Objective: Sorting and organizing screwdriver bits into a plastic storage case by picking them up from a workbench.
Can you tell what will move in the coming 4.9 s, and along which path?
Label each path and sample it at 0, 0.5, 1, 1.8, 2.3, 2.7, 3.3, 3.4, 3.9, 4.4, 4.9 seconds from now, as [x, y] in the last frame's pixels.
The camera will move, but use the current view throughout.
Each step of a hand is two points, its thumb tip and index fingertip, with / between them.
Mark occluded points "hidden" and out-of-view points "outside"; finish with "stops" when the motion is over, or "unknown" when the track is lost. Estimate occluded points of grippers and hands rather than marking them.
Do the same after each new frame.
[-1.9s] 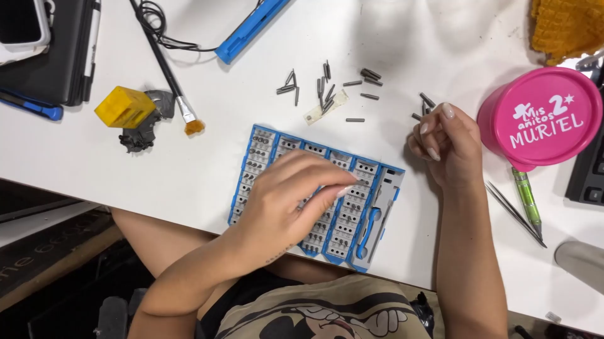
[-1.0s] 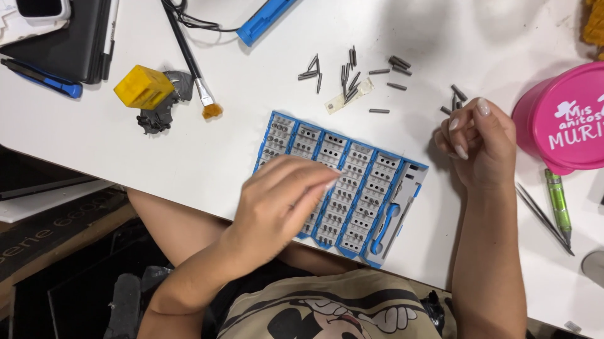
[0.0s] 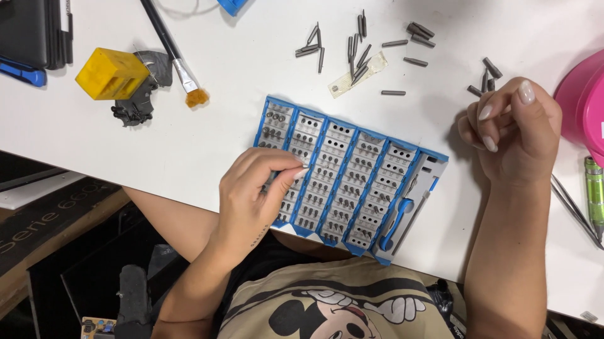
small metal screwdriver bit: [307, 167] [311, 162] [297, 166] [263, 180] [270, 172] [302, 166] [321, 158] [319, 161] [317, 185] stops
left hand: [296, 171]/[300, 166] [291, 169]/[294, 167] [289, 173]/[291, 156] [261, 182]/[259, 177] [263, 176]/[266, 165] [291, 169]/[297, 162] [312, 158]/[317, 156] [309, 164]/[315, 161] [307, 195]/[303, 184] [318, 192]/[300, 185] [318, 192]/[299, 181]

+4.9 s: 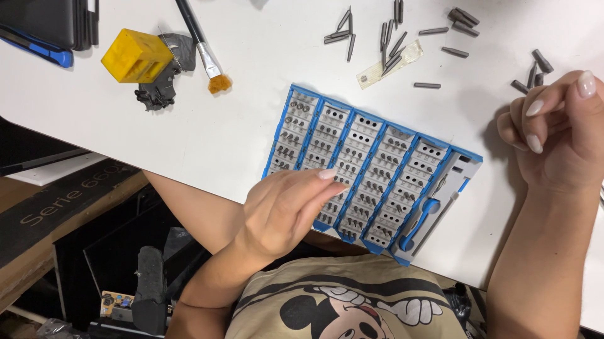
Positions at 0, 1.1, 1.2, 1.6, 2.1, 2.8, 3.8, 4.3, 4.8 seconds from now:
small metal screwdriver bit: [340, 180] [271, 180] [277, 181] [327, 168] [377, 151] hidden hidden hidden hidden
small metal screwdriver bit: [455, 52] [455, 52] [455, 52] [455, 52] [455, 52] [455, 52] [455, 52] [455, 52] [460, 66]
left hand: [343, 185]/[327, 173] [262, 186]/[263, 177] [270, 185]/[269, 174] [315, 172]/[322, 166] [367, 150]/[371, 147] [355, 140]/[375, 145] [408, 86]/[392, 84] [425, 54]/[429, 52] [457, 64]/[453, 64]

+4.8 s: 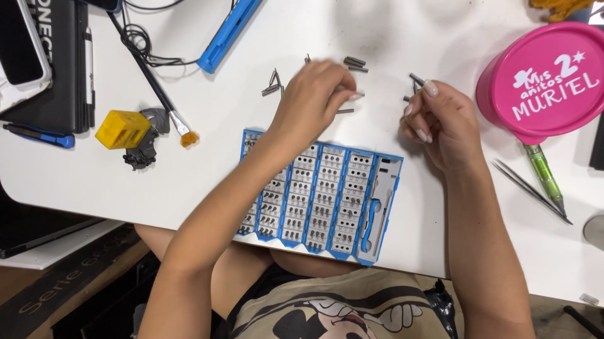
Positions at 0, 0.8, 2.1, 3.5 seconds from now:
small metal screwdriver bit: [357, 93] [301, 197] [285, 224] [259, 190]
left hand: [355, 93]/[351, 93] [296, 200]/[286, 196] [277, 228]/[269, 225] [257, 199]/[251, 196]

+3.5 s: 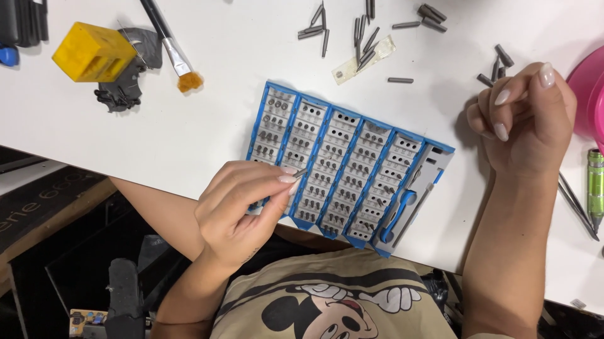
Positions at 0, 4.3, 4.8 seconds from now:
small metal screwdriver bit: [299, 173] [230, 206] [227, 200]
left hand: [292, 183]/[290, 181] [227, 206]/[227, 207] [225, 200]/[222, 201]
right hand: [542, 69]/[506, 102] [512, 104]/[515, 95] unknown

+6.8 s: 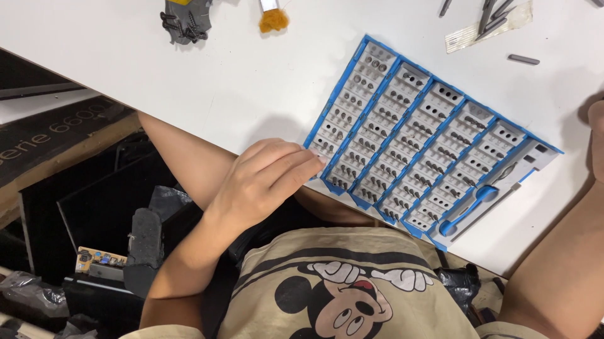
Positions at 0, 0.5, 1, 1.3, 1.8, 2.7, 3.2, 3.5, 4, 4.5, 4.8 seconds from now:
left hand: [311, 161]/[319, 161] [297, 152]/[318, 151] [309, 161]/[319, 160] [310, 163]/[316, 165] [385, 148]/[393, 126] [499, 19]/[500, 7] [489, 4]/outside outside outside outside [441, 8]/[459, 2]
right hand: [603, 106]/outside outside outside outside outside outside outside outside outside outside outside

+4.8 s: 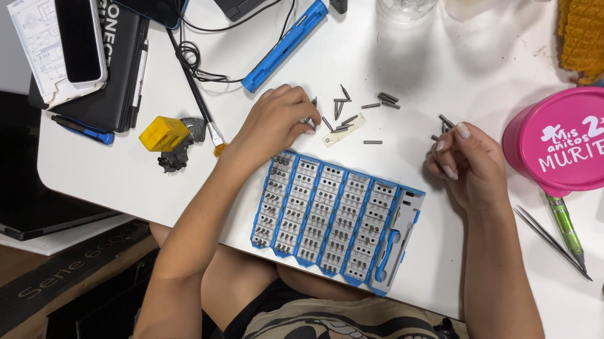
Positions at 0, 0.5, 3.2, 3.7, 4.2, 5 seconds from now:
thin metal screwdriver bit: [312, 124] [327, 132] [250, 246] [257, 247] hidden hidden
left hand: [311, 128]/[316, 125] [324, 135]/[325, 132] [248, 242]/[245, 244] [252, 245]/[248, 247] [256, 259]/[247, 241] [293, 152]/[287, 148]

